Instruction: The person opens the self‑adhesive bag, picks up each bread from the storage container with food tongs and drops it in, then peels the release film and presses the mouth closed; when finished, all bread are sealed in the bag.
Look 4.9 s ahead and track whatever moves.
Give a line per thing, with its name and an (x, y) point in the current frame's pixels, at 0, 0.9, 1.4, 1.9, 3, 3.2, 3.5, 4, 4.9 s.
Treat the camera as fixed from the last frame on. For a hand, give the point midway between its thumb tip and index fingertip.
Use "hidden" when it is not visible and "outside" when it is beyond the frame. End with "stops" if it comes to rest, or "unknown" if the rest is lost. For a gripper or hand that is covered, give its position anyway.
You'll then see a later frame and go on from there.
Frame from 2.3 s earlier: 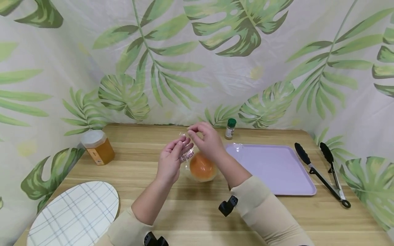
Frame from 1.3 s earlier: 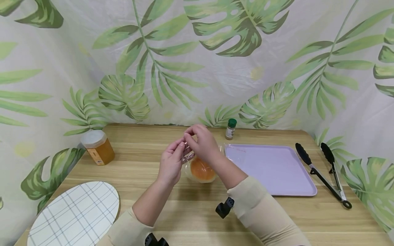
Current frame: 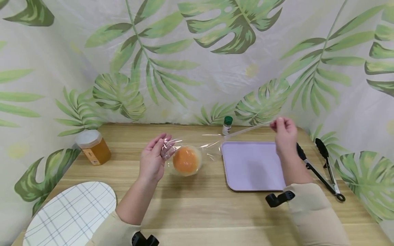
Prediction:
clear plastic bag with bread rolls: (190, 156) (189, 156) (190, 157) (190, 157) (190, 157) (191, 157) (191, 157) (193, 156) (194, 163)
thin translucent release film strip: (247, 130) (326, 163) hidden hidden hidden hidden hidden hidden hidden
right hand: (269, 118) (322, 152) (274, 190) (255, 193) (243, 170) (230, 159) (213, 152) (217, 136) (214, 134)

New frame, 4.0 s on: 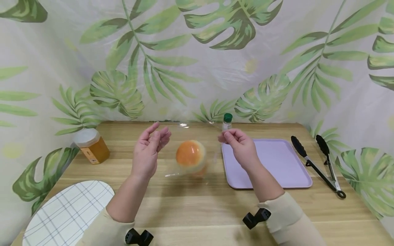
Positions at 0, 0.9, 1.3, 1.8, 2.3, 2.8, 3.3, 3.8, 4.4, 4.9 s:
clear plastic bag with bread rolls: (191, 154) (192, 162) (192, 163) (192, 164) (193, 164) (194, 165) stops
left hand: (154, 128) (155, 133) (155, 135) (157, 136) (156, 137) (157, 140) (158, 141) (162, 143) (162, 139) (169, 142)
right hand: (216, 134) (213, 133) (212, 135) (214, 133) (216, 134) (222, 137) (224, 138) (221, 139) (219, 137) (211, 134)

